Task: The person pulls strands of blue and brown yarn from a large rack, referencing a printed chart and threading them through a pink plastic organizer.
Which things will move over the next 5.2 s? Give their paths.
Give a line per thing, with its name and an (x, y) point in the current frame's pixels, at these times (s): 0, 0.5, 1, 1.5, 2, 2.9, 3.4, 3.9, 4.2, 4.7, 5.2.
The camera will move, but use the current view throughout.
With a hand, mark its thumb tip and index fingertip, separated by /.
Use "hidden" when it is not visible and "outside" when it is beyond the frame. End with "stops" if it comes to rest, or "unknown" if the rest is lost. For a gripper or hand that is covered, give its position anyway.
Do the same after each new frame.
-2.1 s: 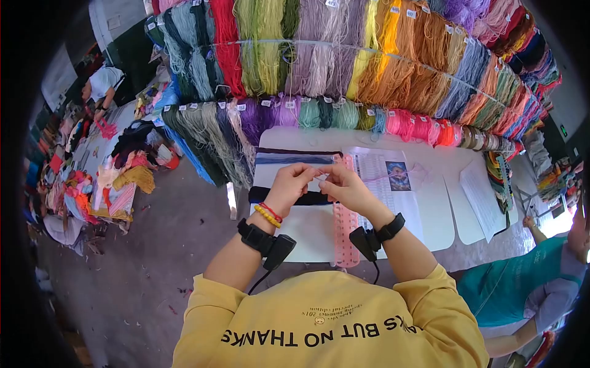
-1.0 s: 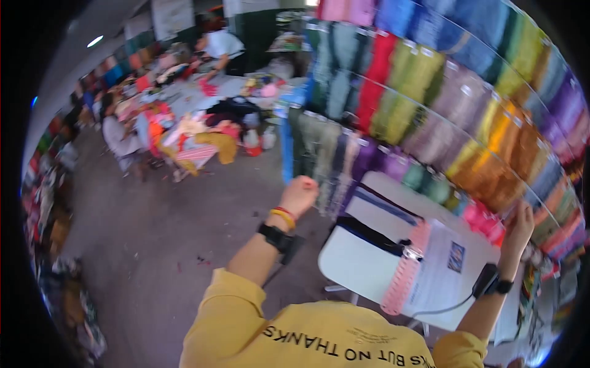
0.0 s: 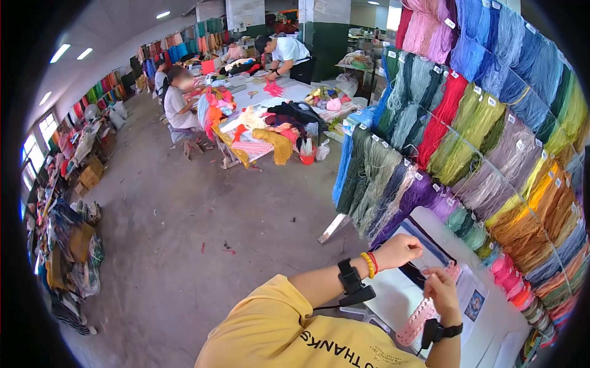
pink plastic thread organizer: (425, 311) (425, 311) (425, 311) (425, 311) (432, 301) (430, 303) (429, 305) (430, 303) (424, 304) stops
lilac yarn strand: (426, 267) (444, 275) (445, 279) (438, 267) (452, 276) (474, 288) (474, 289) (478, 287) (477, 284) (392, 218) (424, 250)
left hand: (423, 252)/(420, 255) (438, 263)/(434, 263) (434, 260)/(430, 260) (432, 264)/(429, 265) (439, 272)/(434, 273) (448, 266)/(447, 267) (445, 265)/(444, 269) (452, 262)/(452, 267) (453, 264)/(451, 267) (362, 172)/(360, 177) (443, 270)/(439, 271)
right hand: (435, 274)/(427, 273) (531, 285)/(539, 279) (496, 288)/(504, 270) (433, 272)/(436, 261) (460, 279)/(460, 283) (454, 271)/(455, 271) (451, 272)/(452, 270) (451, 273)/(455, 271) (440, 280)/(459, 266) stops

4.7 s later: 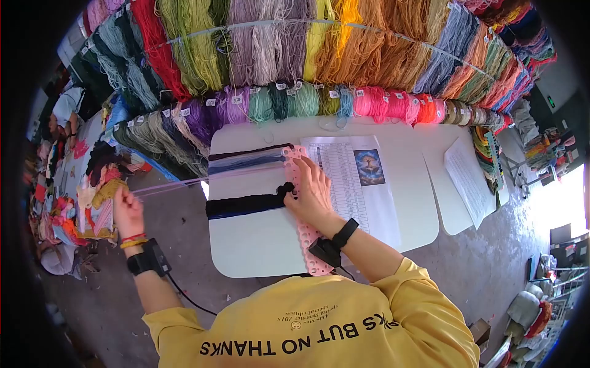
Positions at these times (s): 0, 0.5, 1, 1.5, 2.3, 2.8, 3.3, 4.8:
pink plastic thread organizer: (304, 224) (307, 226) (275, 200) (410, 219) (412, 204) (391, 209) (385, 284) (419, 193)
lilac yarn strand: (189, 182) (240, 183) hidden hidden (334, 202) hidden hidden hidden
printed color chart with picture: (355, 191) (355, 191) (369, 195) (413, 197) (424, 189) (434, 189) (430, 188) (438, 167)
left hand: (124, 187)/(127, 193) (282, 180)/(282, 182) (231, 173)/(236, 175) (357, 196)/(357, 192) (391, 179)/(388, 184) (358, 198)/(355, 192) (357, 310)/(336, 296) (403, 180)/(394, 181)
right hand: (294, 194)/(299, 159) (290, 197)/(297, 161) (362, 211)/(368, 182) (414, 207)/(411, 183) (427, 199)/(426, 177) (428, 201)/(420, 188) (433, 197)/(425, 182) (543, 53)/(539, 51)

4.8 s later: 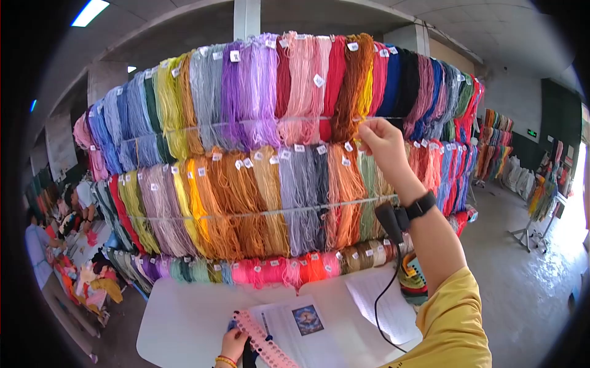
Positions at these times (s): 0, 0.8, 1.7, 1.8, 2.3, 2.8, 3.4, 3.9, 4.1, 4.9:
pink plastic thread organizer: (265, 345) (270, 350) (250, 328) (251, 328) (251, 328) (250, 328) (250, 328) (251, 327) (251, 328) (263, 340)
right hand: (362, 127)/(360, 130) (341, 87)/(340, 87) (352, 74)/(354, 76) (353, 73)/(353, 77) (356, 74)/(360, 73) (357, 70)/(355, 71) (352, 76)/(357, 77) (356, 73)/(357, 75) (360, 70)/(356, 72) (326, 114)/(330, 117)

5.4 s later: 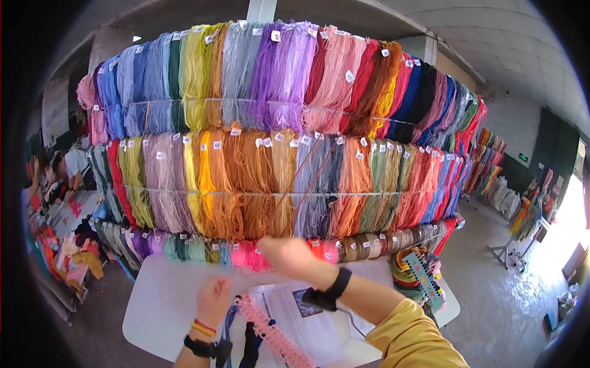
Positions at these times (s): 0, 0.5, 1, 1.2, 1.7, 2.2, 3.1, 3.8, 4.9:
pink plastic thread organizer: (272, 335) (272, 335) (272, 335) (272, 335) (272, 335) (272, 335) (292, 353) (291, 356) (267, 340)
brown yarn strand: (312, 184) (227, 329) (155, 316) (130, 299) (101, 304) (153, 367) (280, 297) (279, 310) (284, 294)
left hand: (229, 288)/(230, 285) (194, 331)/(196, 334) (142, 330)/(147, 329) (66, 309)/(76, 310) unknown
right hand: (268, 253)/(268, 250) (228, 320)/(223, 315) (173, 305)/(174, 303) (182, 290)/(184, 294) (181, 292)/(183, 294) (146, 352)/(121, 323) (255, 325)/(240, 308) (256, 345)/(246, 331) (251, 298)/(251, 301)

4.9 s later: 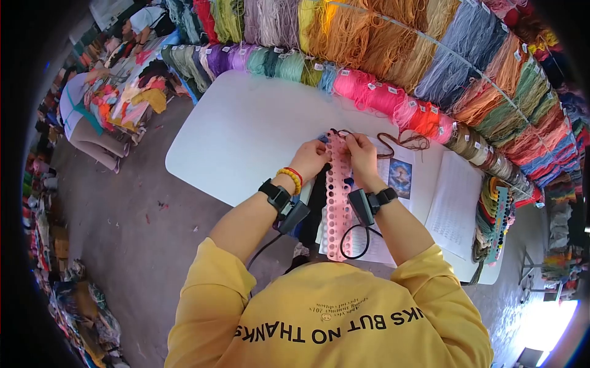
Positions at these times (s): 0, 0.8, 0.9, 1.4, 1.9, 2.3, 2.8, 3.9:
pink plastic thread organizer: (337, 196) (336, 195) (335, 194) (333, 192) (335, 193) (336, 193) (329, 192) (329, 182)
brown yarn strand: (387, 147) (382, 144) (381, 144) (380, 142) (381, 142) (382, 142) (382, 143) (303, 147)
left hand: (327, 155)/(324, 149) (325, 149)/(327, 155) (323, 149)/(325, 155) (316, 156)/(317, 158) (321, 154)/(324, 152) (321, 155)/(323, 157) (305, 157)/(304, 155) (248, 138)/(258, 147)
right hand: (348, 137)/(344, 140) (327, 159)/(324, 146) (324, 160)/(321, 147) (333, 147)/(333, 146) (330, 150)/(330, 149) (328, 155)/(330, 150) (329, 161)/(331, 154) (330, 134)/(336, 144)

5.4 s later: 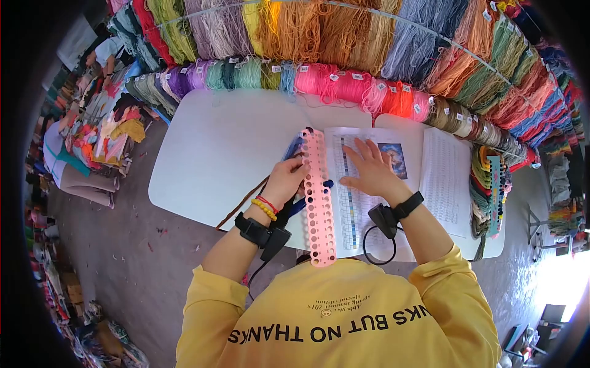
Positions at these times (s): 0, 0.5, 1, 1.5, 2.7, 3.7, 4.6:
printed color chart with picture: (367, 195) (359, 186) stops
left hand: (308, 166)/(310, 171) (306, 167)/(298, 175) (307, 167)/(301, 175) (306, 167)/(299, 163) (306, 167)/(300, 165) stops
right hand: (346, 183)/(348, 148) (349, 167)/(347, 142) (351, 182)/(348, 155) (348, 181)/(347, 152) (348, 182)/(346, 152) (348, 180)/(346, 149) (335, 184)/(336, 166)

